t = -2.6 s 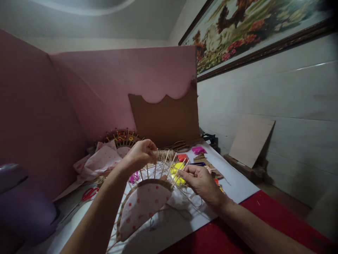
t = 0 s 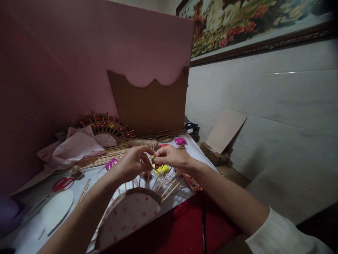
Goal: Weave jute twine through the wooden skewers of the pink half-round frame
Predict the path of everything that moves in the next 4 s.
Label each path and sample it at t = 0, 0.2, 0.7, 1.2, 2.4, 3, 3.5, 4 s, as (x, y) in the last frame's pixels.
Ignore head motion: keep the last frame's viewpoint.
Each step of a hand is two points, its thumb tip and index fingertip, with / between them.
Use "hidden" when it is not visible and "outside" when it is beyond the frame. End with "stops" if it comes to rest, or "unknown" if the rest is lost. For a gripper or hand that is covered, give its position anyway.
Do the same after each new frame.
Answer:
loose jute twine strand: (157, 173) (157, 173) (160, 172) (168, 184) (162, 188) (161, 191) stops
floral hot glue gun: (189, 179) (189, 179) (189, 179) (183, 169) (167, 167) (162, 168) stops
left hand: (154, 168)/(155, 158) (152, 168)/(155, 159) (148, 169)/(153, 159) (147, 170)/(151, 162) stops
right hand: (152, 161)/(157, 164) (152, 162)/(157, 164) (160, 154)/(162, 158) (185, 178)/(188, 165) (168, 175)/(174, 184) (162, 174)/(164, 183) stops

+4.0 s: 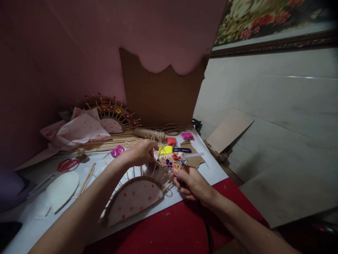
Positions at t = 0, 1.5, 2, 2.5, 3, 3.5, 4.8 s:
loose jute twine strand: (168, 183) (168, 183) (170, 180) (175, 177) (174, 176) (166, 178) (167, 179)
floral hot glue gun: (174, 162) (173, 161) (183, 153) (206, 159) (197, 168) (201, 167) (201, 167)
right hand: (172, 167)/(173, 176) (172, 166)/(173, 176) (179, 160)/(178, 169) (207, 164)/(206, 159) (189, 166)/(186, 165) (161, 162)/(159, 164) (163, 161)/(162, 165)

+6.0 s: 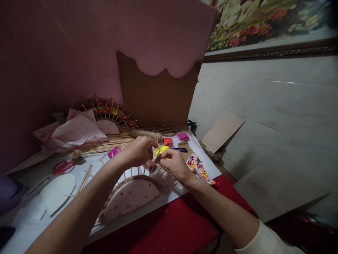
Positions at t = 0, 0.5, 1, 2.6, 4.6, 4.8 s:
pink half-round frame with skewers: (130, 195) (130, 195) (130, 195) (117, 173) hidden (120, 179)
loose jute twine strand: (164, 177) (164, 177) (167, 175) (160, 164) stops
left hand: (151, 156)/(157, 151) (150, 156)/(157, 150) (151, 155)/(158, 150) (128, 177)/(124, 164) unknown
right hand: (159, 161)/(162, 161) (160, 161)/(160, 162) (161, 150)/(160, 150) (169, 146)/(166, 144) (170, 151)/(163, 150) (170, 151)/(163, 150)

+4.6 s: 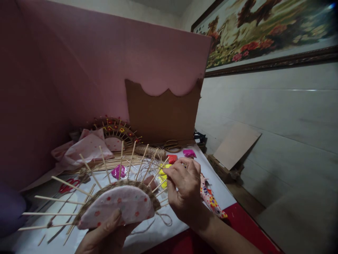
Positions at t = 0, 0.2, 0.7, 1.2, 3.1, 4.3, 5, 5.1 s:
pink half-round frame with skewers: hidden (118, 205) (118, 206) (118, 206) (96, 198) (90, 197) stops
loose jute twine strand: (161, 189) (161, 190) (160, 190) (160, 190) (151, 197) (154, 194) (152, 199) (151, 200)
right hand: (170, 174)/(163, 173) (170, 174)/(163, 173) (169, 176)/(162, 174) (169, 176)/(161, 174) (158, 175)/(165, 165) (157, 175)/(157, 174) (153, 184)/(154, 197) (153, 184)/(154, 198)

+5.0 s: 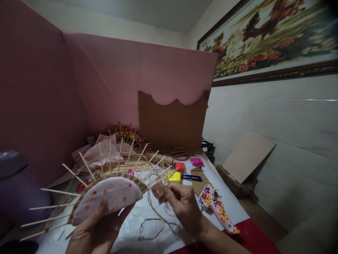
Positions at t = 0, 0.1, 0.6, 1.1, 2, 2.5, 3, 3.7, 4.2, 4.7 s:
pink half-round frame with skewers: (107, 197) (107, 197) (108, 197) (109, 197) (113, 198) (113, 198) (113, 198) (118, 197) (121, 197) (130, 203)
loose jute twine strand: (163, 203) (162, 204) (162, 203) (163, 203) (163, 202) (164, 205) (165, 204) (167, 204) (165, 206) (168, 207)
right hand: (164, 188)/(164, 202) (164, 189)/(164, 203) (168, 186)/(167, 196) (168, 187)/(167, 193) (165, 185)/(168, 190) (165, 186)/(165, 192) (166, 184)/(165, 191) (168, 182)/(169, 190) (167, 183)/(170, 192) (169, 188)/(175, 192)

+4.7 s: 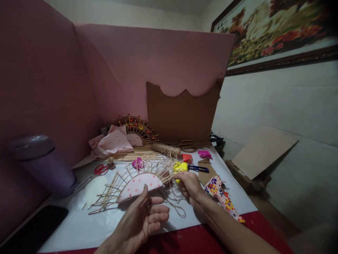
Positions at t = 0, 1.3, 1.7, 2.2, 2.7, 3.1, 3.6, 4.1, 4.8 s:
pink half-round frame with skewers: (139, 186) (140, 187) (140, 184) (133, 187) (124, 182) (121, 180) (115, 180) (114, 178) (118, 181)
loose jute twine strand: (174, 192) (174, 196) (173, 184) (173, 195) (169, 195) (168, 197) (170, 194) (170, 191) (167, 190)
left hand: (151, 188)/(161, 198) (163, 207)/(165, 214) (169, 185)/(172, 190) (157, 178)/(159, 176) (155, 178)/(155, 169) (153, 176)/(153, 165) (155, 176)/(159, 172) (151, 176)/(152, 166) (152, 178)/(153, 169)
right hand: (175, 175)/(181, 179) (174, 178)/(181, 181) (174, 177)/(180, 179) (172, 181)/(177, 185) (167, 179)/(167, 185) (169, 181)/(168, 188) (173, 179)/(169, 181) (178, 169)/(178, 173) (166, 182)/(169, 191)

